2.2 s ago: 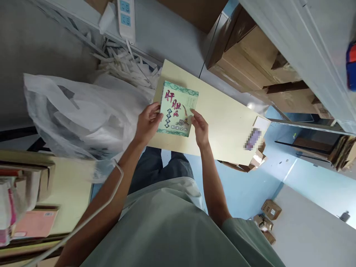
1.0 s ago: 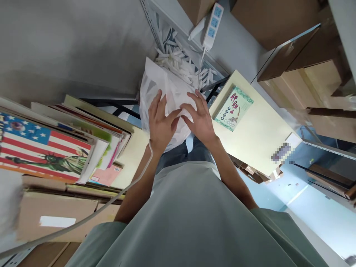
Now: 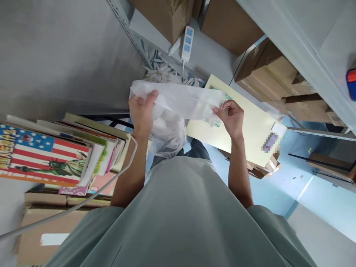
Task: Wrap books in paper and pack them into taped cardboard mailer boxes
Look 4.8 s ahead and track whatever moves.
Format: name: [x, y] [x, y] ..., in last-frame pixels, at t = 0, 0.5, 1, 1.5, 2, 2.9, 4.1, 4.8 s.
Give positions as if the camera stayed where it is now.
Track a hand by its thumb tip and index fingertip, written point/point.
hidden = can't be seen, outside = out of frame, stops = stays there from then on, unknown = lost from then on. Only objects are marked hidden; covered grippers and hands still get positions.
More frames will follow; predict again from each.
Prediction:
long white wrapping sheet: [181, 100] [206, 115] [208, 122] [201, 128] [190, 119] [160, 114] [201, 108] [220, 102]
short white wrapping sheet: hidden hidden hidden hidden hidden [147, 108] hidden [253, 129]
left hand: [157, 88]/[154, 93] [188, 97]/[182, 103] [190, 110]/[185, 115] [198, 122]/[197, 127] [158, 125]/[154, 122] [137, 102]/[139, 106] unknown
right hand: [214, 107]/[221, 111] [253, 113]/[247, 115] [251, 113]/[246, 120] [201, 132]/[202, 123] [182, 119]/[184, 117] [160, 124]/[159, 111] [227, 104]/[222, 111] [272, 123]/[254, 124]

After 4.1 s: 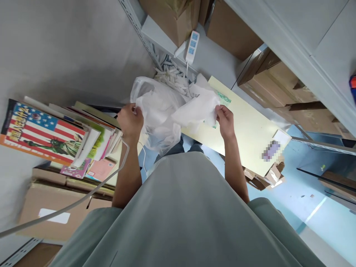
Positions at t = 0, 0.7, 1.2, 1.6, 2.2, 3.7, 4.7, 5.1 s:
long white wrapping sheet: [195, 106] [218, 103] [221, 98] [218, 107] [221, 108] [221, 108] [217, 108] [219, 112]
short white wrapping sheet: hidden [234, 128] [242, 144] [244, 146] [235, 150] [237, 132] [242, 135] [242, 135]
right hand: [218, 103]/[214, 111] [264, 126]/[247, 127] [275, 150]/[267, 152] [272, 151]/[264, 155] [266, 165]/[259, 168] [246, 131]/[248, 124] [223, 110]/[221, 116] [233, 116]/[231, 124]

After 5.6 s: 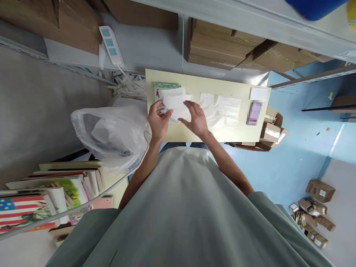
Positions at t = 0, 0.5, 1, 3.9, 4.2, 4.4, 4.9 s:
green paperback book: [167, 100] [167, 100] [167, 100] [151, 94] [202, 106] [221, 112] [216, 107]
long white wrapping sheet: [176, 105] [191, 104] [204, 106] [188, 108] [199, 108] stops
left hand: [174, 109]/[164, 100] [187, 114]/[179, 104] [190, 118]/[179, 106] [147, 100]/[141, 104] unknown
right hand: [180, 115]/[183, 103] [216, 105]/[214, 109] [242, 113]/[240, 118] [180, 108]/[177, 106] [222, 108]/[212, 108] [236, 114]/[228, 115] [229, 107]/[225, 108]

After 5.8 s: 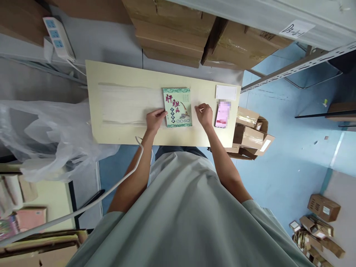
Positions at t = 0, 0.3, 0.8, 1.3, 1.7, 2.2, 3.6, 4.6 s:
green paperback book: [177, 107] [175, 107] [176, 107] [170, 103] [154, 106] [140, 107] [131, 108] [105, 104]
long white wrapping sheet: [147, 105] [141, 105] [142, 104] [135, 105] [122, 106] [121, 105] [122, 104] [106, 104]
left hand: [168, 111]/[166, 111] [176, 113]/[172, 108] [185, 114]/[180, 111] [184, 119]/[178, 116] [169, 122]/[164, 118] [147, 125]/[144, 127] [133, 117]/[133, 109] [96, 113]/[100, 106]
right hand: [194, 105]/[196, 108] [184, 105]/[183, 109] [185, 102]/[189, 106] [175, 96]/[181, 101] [158, 97]/[161, 95] [141, 96]/[144, 87] [137, 114]/[146, 113] [128, 116]/[132, 103]

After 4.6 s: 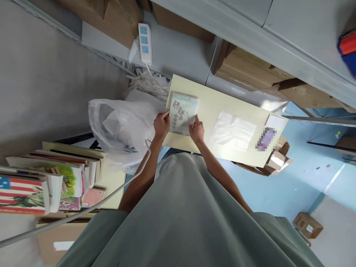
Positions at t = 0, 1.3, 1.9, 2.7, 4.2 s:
green paperback book: [183, 114] [184, 107] stops
long white wrapping sheet: [183, 114] [184, 107] stops
short white wrapping sheet: [233, 132] [218, 125] [131, 118] hidden hidden
brown cardboard mailer box: [64, 243] [64, 243] [64, 243] [87, 245] outside
left hand: [168, 118]/[170, 111] [187, 159]/[187, 152] [143, 199]/[138, 194] [122, 235]/[108, 232] outside
right hand: [192, 125]/[195, 113] [228, 130]/[227, 130] [130, 146]/[132, 143] [91, 232]/[98, 226] outside

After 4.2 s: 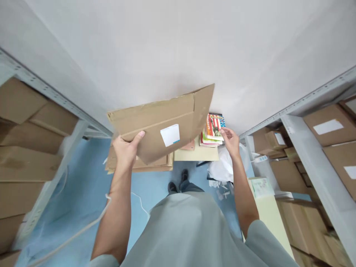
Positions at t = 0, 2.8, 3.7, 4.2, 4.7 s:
brown cardboard mailer box: [164, 126] [330, 261] [327, 257] [308, 245] [308, 246]
left hand: [145, 132]/[139, 131] [305, 224]/[302, 216] [300, 241]/[297, 227] [285, 219]/[285, 210] [289, 220]/[288, 214]
right hand: [221, 131]/[220, 129] outside outside/[336, 265] outside/[327, 265] outside

